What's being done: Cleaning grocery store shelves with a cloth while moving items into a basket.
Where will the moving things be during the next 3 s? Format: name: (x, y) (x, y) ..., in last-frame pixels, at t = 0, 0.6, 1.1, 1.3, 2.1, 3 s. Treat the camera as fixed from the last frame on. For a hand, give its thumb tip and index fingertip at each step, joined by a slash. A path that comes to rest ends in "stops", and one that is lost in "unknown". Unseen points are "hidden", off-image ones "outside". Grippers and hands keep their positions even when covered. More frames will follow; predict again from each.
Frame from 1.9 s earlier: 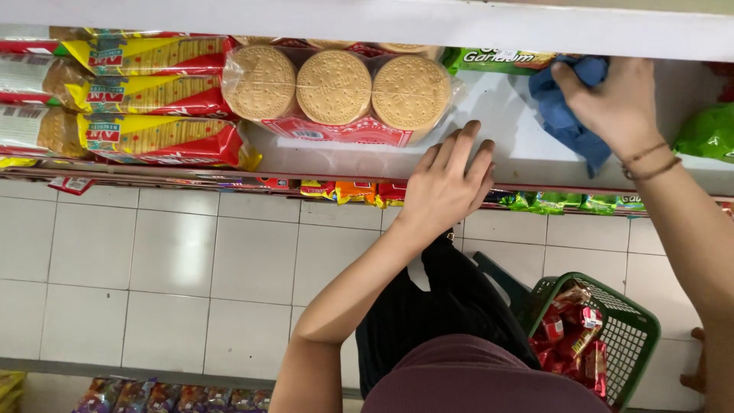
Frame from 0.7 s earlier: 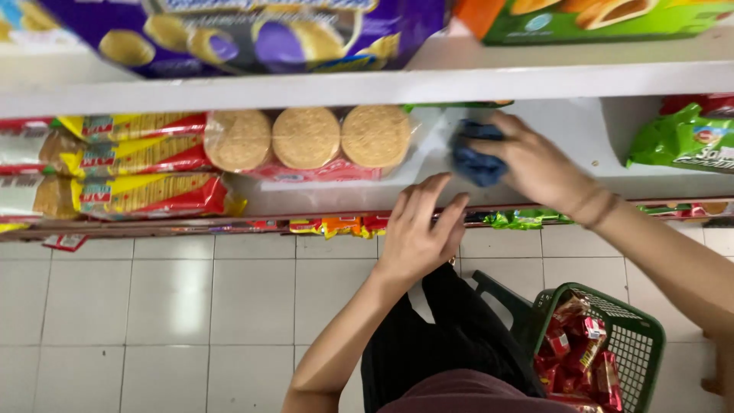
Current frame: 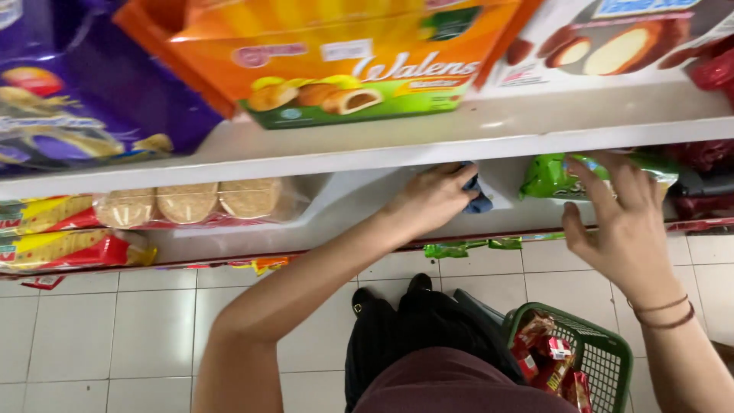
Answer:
blue cloth: (475, 193) (481, 151) (495, 136) (501, 130) (515, 192) (445, 208)
green Sari Gandum biscuit pack: (591, 178) (586, 149) (578, 146) (569, 144) (582, 140) (580, 153)
left hand: (461, 200)/(470, 194) (454, 167)/(460, 162) (509, 100)/(511, 88) (486, 127)/(501, 115) (503, 188)/(518, 180) (432, 224)/(426, 225)
right hand: (569, 211)/(567, 162) (572, 172)/(588, 132) (555, 172)/(581, 133) (553, 172)/(575, 137) (569, 171)/(589, 141) (558, 180)/(579, 138)

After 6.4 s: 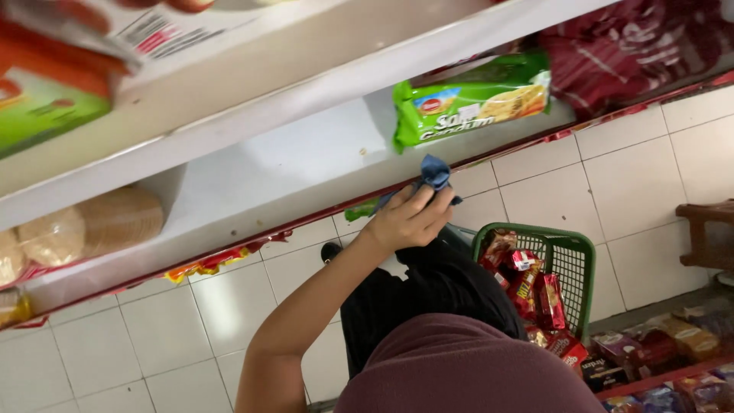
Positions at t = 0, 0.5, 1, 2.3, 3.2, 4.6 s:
blue cloth: (434, 178) (579, 117) (554, 100) (565, 9) stops
red striped cloth: (614, 55) (614, 55) (579, 31) (516, 141) (276, 90) (430, 39)
green Sari Gandum biscuit pack: (473, 101) (473, 101) (473, 101) (473, 101) (473, 101) (494, 60)
left hand: (447, 204)/(445, 204) (575, 152)/(575, 143) (534, 140)/(532, 140) (419, 155)/(441, 107) (269, 117)/(243, 97) (374, 32)/(382, 11)

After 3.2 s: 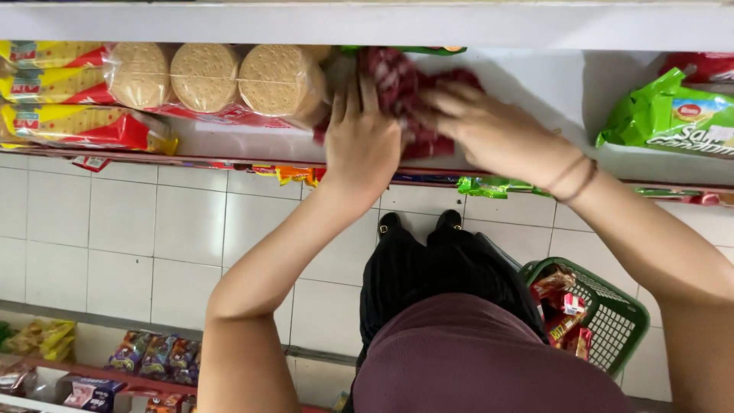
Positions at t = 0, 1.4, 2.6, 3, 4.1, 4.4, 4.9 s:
red striped cloth: (404, 103) (566, 75) hidden hidden hidden hidden hidden
green Sari Gandum biscuit pack: (679, 118) (658, 110) (727, 112) (727, 112) (368, 98) (402, 93) (402, 93)
left hand: (404, 130)/(386, 109) (521, 63)/(536, 45) (622, 140)/(709, 88) (544, 166)/(618, 117) (364, 158)/(338, 114) (393, 172)/(383, 127) (534, 319)/(549, 314)
right hand: (469, 130)/(424, 118) (637, 150)/(667, 100) unknown

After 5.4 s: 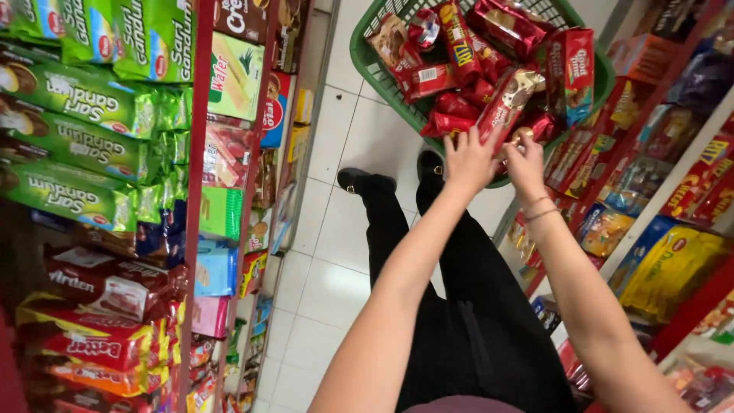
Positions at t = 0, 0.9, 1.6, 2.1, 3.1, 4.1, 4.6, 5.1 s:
green Sari Gandum biscuit pack: hidden hidden hidden hidden (508, 56) (348, 240) (338, 202) (345, 213)
long red cookie pack: (508, 106) (446, 15) (446, 8) stops
shiny dark red biscuit pack: (530, 132) (520, 121) (519, 103) (515, 105) (503, 126) (431, 299) stops
left hand: (489, 162)/(496, 122) (426, 46)/(420, 14) (493, 73)/(494, 58) (484, 66)/(485, 42) (492, 88)/(484, 41) (300, 321)/(294, 287) outside unknown
right hand: (505, 145)/(512, 137) (476, 143)/(535, 139) (471, 149)/(531, 134) (470, 148)/(527, 134) (491, 156)/(518, 144) (395, 177)/(355, 175) (364, 188)/(321, 171) (363, 222)/(330, 161)

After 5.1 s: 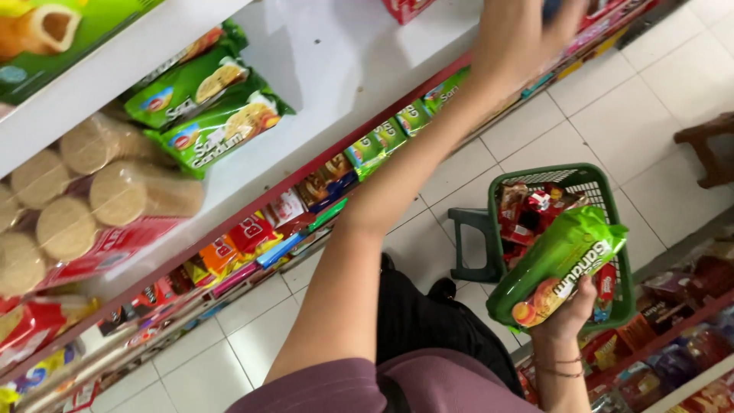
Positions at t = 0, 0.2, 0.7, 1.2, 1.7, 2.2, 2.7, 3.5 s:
blue cloth: hidden (553, 232) (538, 307) (557, 281) (569, 311) (491, 304) (484, 338) (554, 368)
green Sari Gandum biscuit pack: (559, 270) (575, 273) (600, 260) (549, 306) (560, 354) (674, 329) outside (636, 353)
right hand: (591, 276)/(560, 244) (587, 277)/(552, 238) (620, 296)/(576, 243) (546, 337)/(551, 267) (573, 323)/(565, 283) outside (573, 396)/(569, 362) (708, 373)/(666, 322)

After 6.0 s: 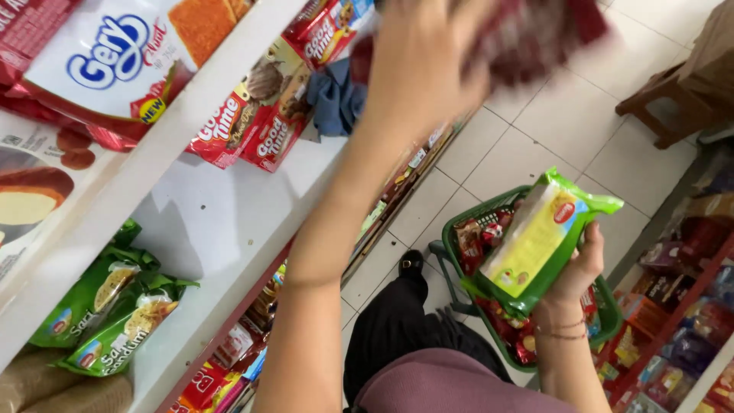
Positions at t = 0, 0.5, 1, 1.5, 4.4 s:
red striped cloth: hidden (676, 345) outside outside hidden
green Sari Gandum biscuit pack: (539, 243) (525, 359) (659, 354) outside (600, 228)
right hand: (595, 224)/(545, 198) (631, 309)/(591, 258) (672, 387)/(620, 332) outside/(690, 391) (624, 212)/(558, 195)

